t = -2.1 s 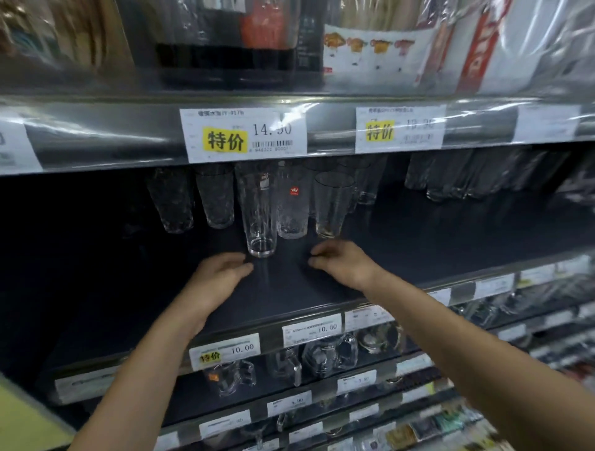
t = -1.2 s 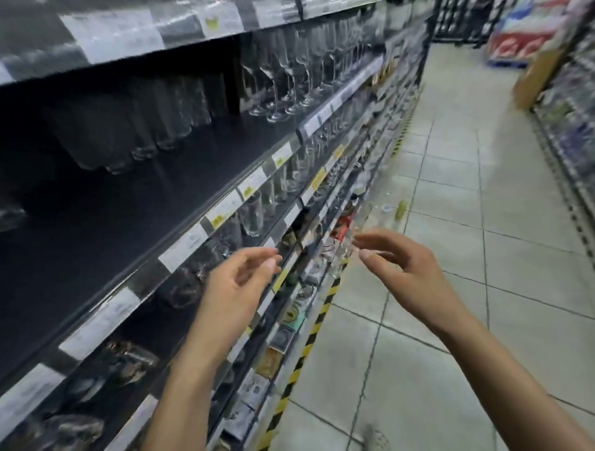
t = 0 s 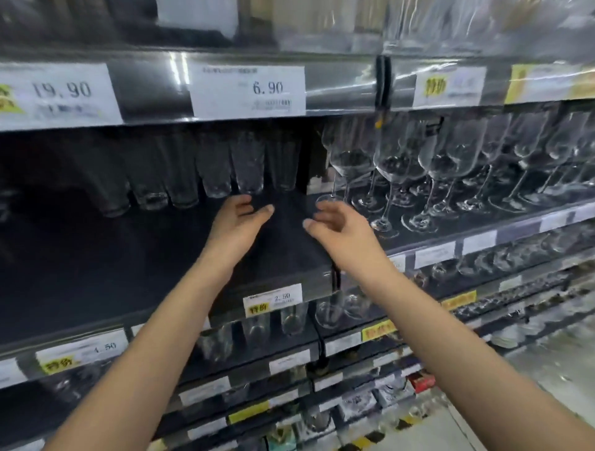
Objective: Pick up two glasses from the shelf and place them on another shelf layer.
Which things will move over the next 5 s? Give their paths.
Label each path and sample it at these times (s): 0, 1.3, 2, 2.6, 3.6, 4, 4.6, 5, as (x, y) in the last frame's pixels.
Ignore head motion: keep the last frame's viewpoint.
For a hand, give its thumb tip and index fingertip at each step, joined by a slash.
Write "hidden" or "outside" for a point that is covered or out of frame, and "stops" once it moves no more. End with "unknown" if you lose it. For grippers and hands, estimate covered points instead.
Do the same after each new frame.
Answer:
clear diamond-patterned tumbler: (248, 165) (249, 163) (248, 162) (239, 177) (106, 399) hidden hidden hidden
tapered hammered glass tumbler: (284, 163) (285, 159) (285, 161) (289, 172) (264, 293) outside hidden hidden
left hand: (272, 202)/(253, 194) (260, 178)/(244, 173) (260, 176)/(239, 178) (263, 195)/(230, 185) (159, 334)/(70, 330) unknown
right hand: (302, 221)/(312, 205) (277, 174)/(293, 175) (276, 177)/(297, 174) (275, 196)/(296, 183) (247, 289)/(214, 276) outside unknown

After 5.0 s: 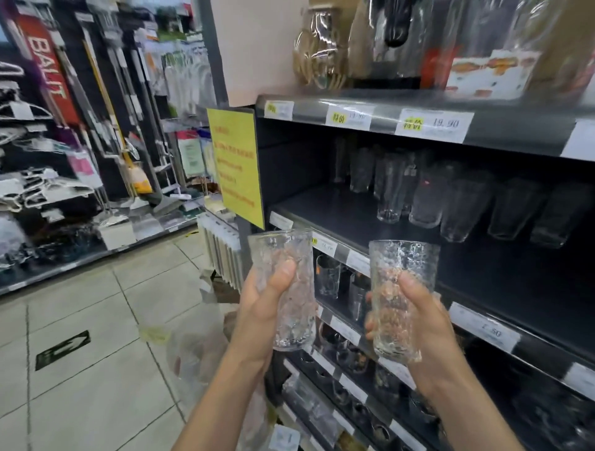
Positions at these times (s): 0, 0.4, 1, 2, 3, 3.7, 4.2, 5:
clear diamond-patterned tumbler: (284, 290) (302, 221) (347, 195) (364, 188) (372, 185) stops
tapered hammered glass tumbler: (402, 299) (380, 234) (473, 237) (514, 237) (505, 223) stops
left hand: (299, 258)/(290, 246) (310, 197)/(313, 195) (358, 186)/(352, 188) (368, 192)/(359, 186) (371, 186)/(367, 185) (370, 185)/(367, 184) (370, 184)/(366, 181) (372, 191)/(368, 186)
right hand: (399, 281)/(375, 278) (371, 211)/(370, 225) (451, 227)/(483, 230) (480, 249)/(523, 253) (481, 238)/(515, 239) (482, 238)/(517, 237) (482, 238)/(517, 237) (481, 239)/(516, 242)

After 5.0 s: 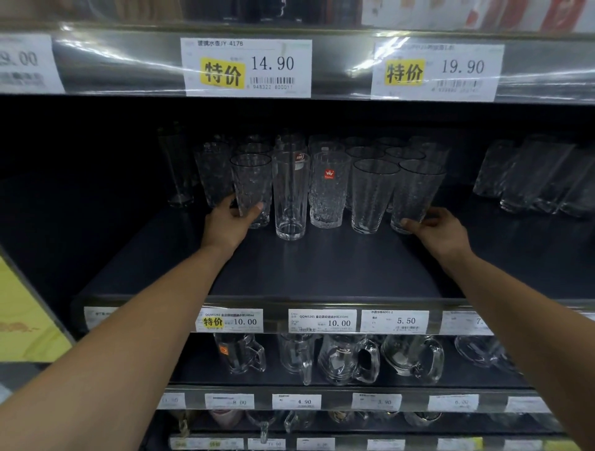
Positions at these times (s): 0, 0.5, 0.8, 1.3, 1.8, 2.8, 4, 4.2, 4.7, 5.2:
left hand: (262, 202)/(246, 196) (254, 233)/(237, 218) (279, 268)/(272, 258) (589, 398)/outside outside outside outside/(578, 192) outside/(583, 191) outside outside
right hand: (400, 220)/(421, 212) (404, 231)/(422, 227) (431, 273)/(434, 263) outside unknown

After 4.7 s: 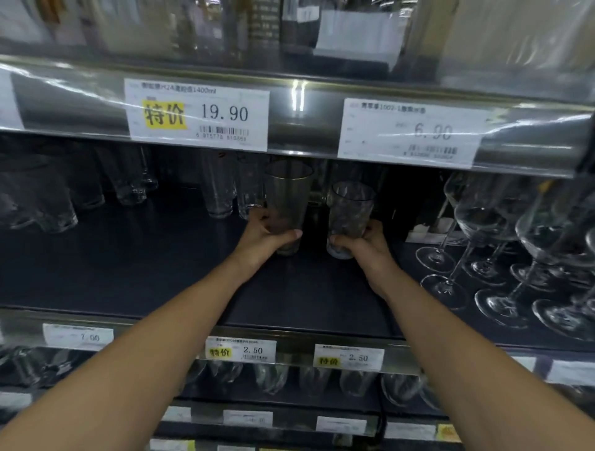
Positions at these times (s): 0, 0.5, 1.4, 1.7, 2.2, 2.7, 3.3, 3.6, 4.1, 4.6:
tall gold-rimmed glass: (287, 206) (264, 240) hidden hidden hidden hidden outside outside outside outside
clear honeycomb-patterned tumbler: (349, 219) (343, 244) outside outside hidden outside outside outside outside outside
left hand: (300, 234)/(276, 212) (291, 247)/(266, 235) unknown
right hand: (332, 242)/(343, 231) (314, 252)/(319, 242) outside unknown

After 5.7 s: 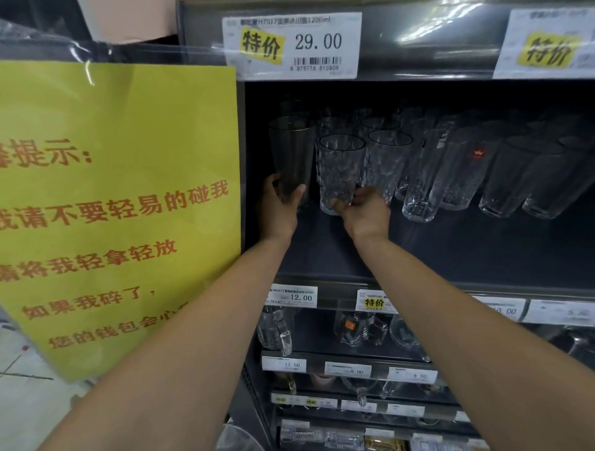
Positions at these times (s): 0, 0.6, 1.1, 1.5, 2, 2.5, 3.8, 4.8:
left hand: (302, 185)/(280, 173) (297, 185)/(275, 172) (293, 186)/(278, 181) (291, 185)/(279, 182) (292, 184)/(278, 183) (295, 202)/(284, 196) outside outside
right hand: (331, 201)/(352, 195) (339, 198)/(351, 195) (342, 196)/(351, 194) (344, 194)/(351, 196) (346, 192)/(353, 195) (345, 190)/(348, 199) outside outside

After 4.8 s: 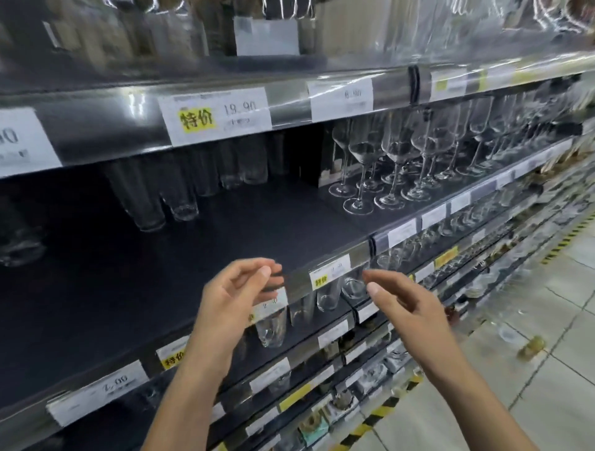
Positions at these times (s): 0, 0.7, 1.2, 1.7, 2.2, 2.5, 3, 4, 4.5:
textured glass with red sticker: (139, 195) (139, 195) (139, 195) (138, 192) (133, 194) (143, 208) (166, 232) outside hidden
narrow faceted clear glass: (178, 188) (178, 188) (178, 188) (179, 185) (187, 181) (204, 190) (248, 204) (186, 357) outside
left hand: (264, 271)/(274, 265) (256, 221)/(259, 216) (159, 211)/(140, 220) (161, 202)/(116, 202) (163, 208)/(125, 207) (181, 222)/(135, 219) (197, 226)/(162, 232) outside unknown
right hand: (369, 287)/(362, 274) (296, 205)/(294, 204) (224, 206)/(225, 202) (171, 205)/(179, 190) (183, 202)/(193, 193) (205, 214)/(210, 205) (235, 217)/(238, 218) (157, 389)/(128, 393) unknown

